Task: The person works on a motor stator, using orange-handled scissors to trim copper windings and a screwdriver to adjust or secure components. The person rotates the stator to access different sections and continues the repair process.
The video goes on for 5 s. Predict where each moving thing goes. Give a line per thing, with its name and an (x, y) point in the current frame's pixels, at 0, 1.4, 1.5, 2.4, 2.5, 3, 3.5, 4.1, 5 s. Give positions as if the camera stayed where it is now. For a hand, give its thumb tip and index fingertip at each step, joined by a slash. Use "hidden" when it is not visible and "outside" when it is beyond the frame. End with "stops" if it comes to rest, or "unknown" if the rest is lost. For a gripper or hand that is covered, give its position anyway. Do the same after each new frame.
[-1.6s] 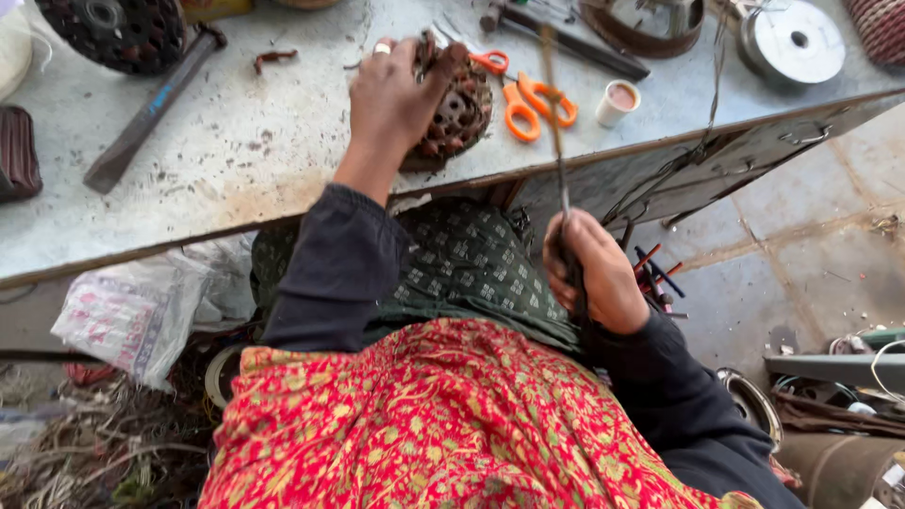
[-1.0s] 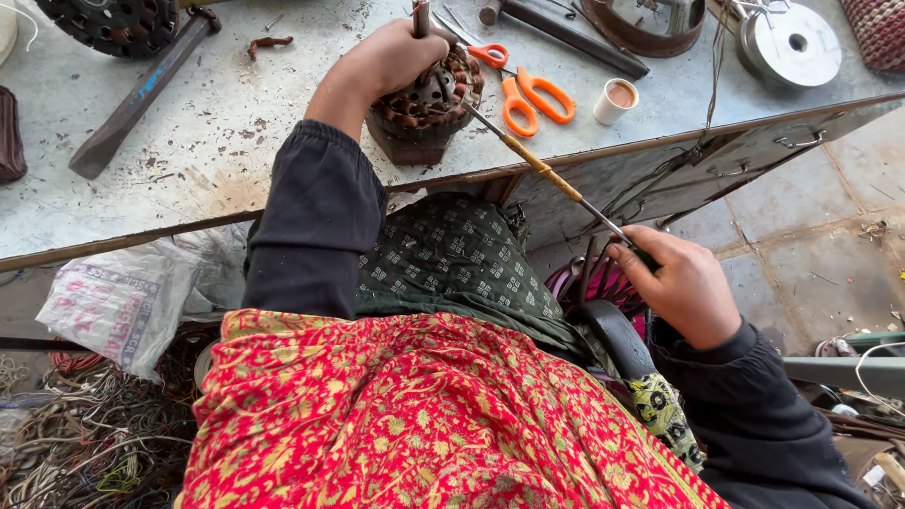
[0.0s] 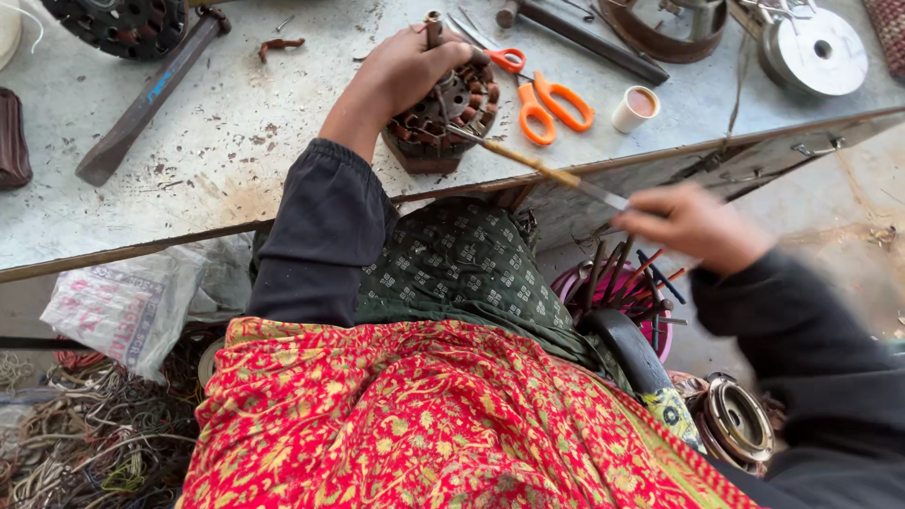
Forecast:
long green-handled screwdriver with yellow sleeve: (577, 182) (581, 206) (584, 199) (534, 211) (535, 207) (551, 227) (545, 89) (514, 70) (541, 103)
left hand: (461, 52)/(465, 50) (466, 29)/(436, 77) (468, 29)/(438, 76) (459, 33)/(424, 63) (452, 35)/(422, 67) (458, 55)/(427, 99) (467, 33)/(424, 68) (458, 98)/outside (471, 90)/(464, 69)
right hand: (621, 226)/(620, 224) (621, 261)/(637, 265) (627, 248)/(640, 255) (557, 255)/(571, 267) (558, 256)/(570, 266) (562, 227)/(550, 262) (509, 167)/(522, 133) (485, 158)/(499, 111) (524, 180)/(524, 143)

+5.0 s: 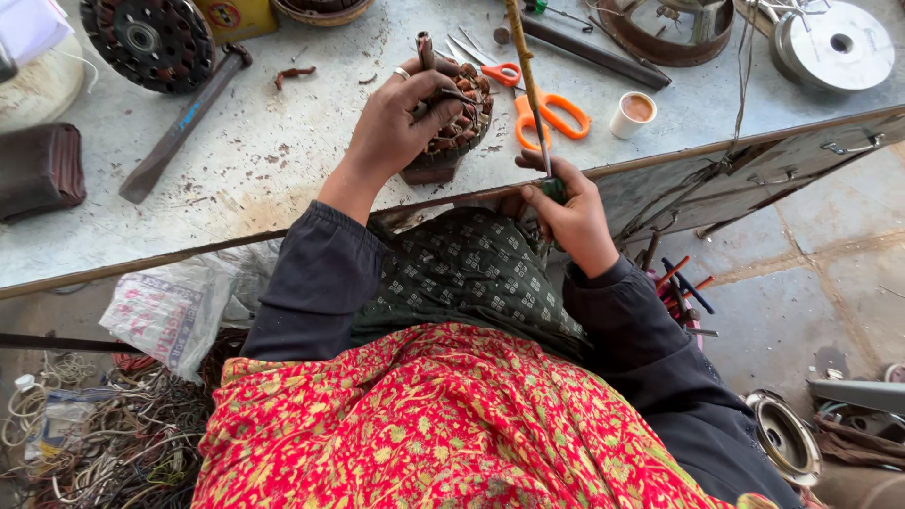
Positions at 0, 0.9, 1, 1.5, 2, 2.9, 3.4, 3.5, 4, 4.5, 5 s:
long green-handled screwdriver with yellow sleeve: (536, 113) (567, 192) (578, 206) (606, 187) (607, 176) (579, 222) (549, 226) (536, 226) (565, 235) (528, 200) (498, 195)
left hand: (461, 107)/(454, 87) (460, 107)/(410, 33) (466, 109)/(410, 14) (476, 78)/(455, 78) (468, 79)/(458, 72) (470, 95)/(455, 84) (456, 102)/(449, 82) (455, 105)/(451, 81) (449, 61)/(431, 77) (440, 49)/(435, 51) (434, 37)/(421, 92)
right hand: (522, 190)/(522, 154) (602, 277)/(601, 235) (623, 285)/(617, 243) (684, 260)/(668, 200) (694, 241)/(679, 181) (622, 287)/(616, 245) (579, 292)/(573, 262) (558, 296)/(552, 267) (606, 312)/(605, 262) (562, 268)/(542, 253) (504, 250)/(508, 251)

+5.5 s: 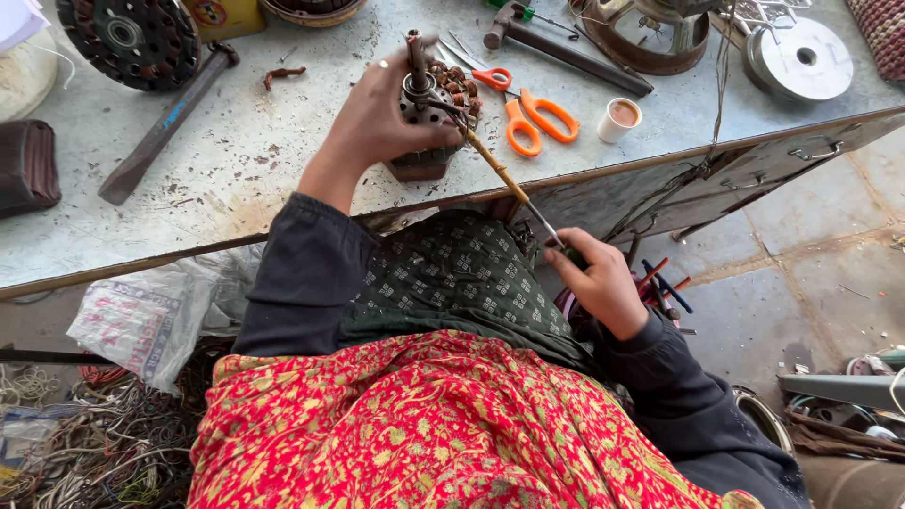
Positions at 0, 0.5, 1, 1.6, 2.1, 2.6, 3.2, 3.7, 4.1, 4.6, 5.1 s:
motor stator with copper windings: (428, 110) (422, 111) (428, 110) (427, 114) (422, 117) (425, 116) (429, 117) (431, 129) (440, 147) (428, 125) (427, 116)
long green-handled screwdriver with yellow sleeve: (520, 195) (548, 193) (545, 204) (536, 209) (557, 225) (561, 234) (570, 221) (533, 235) (532, 244) (529, 229) (537, 180)
left hand: (460, 144)/(432, 52) (442, 77)/(425, 75) (452, 107)/(414, 68) (438, 44)/(410, 80) (463, 85)/(426, 63) (455, 80)/(428, 74) (473, 93)/(425, 79) (455, 111)/(434, 100) (461, 128)/(448, 121) (449, 104)/(425, 83) (457, 97)/(430, 83)
right hand: (547, 254)/(553, 239) (575, 262)/(584, 243) (573, 266)/(582, 246) (570, 275)/(579, 251) (604, 294)/(611, 266) (605, 301)/(609, 274) (613, 285)/(623, 255) (554, 284)/(566, 287) (539, 271)/(558, 273) (544, 269)/(567, 280) (570, 265)/(575, 229)

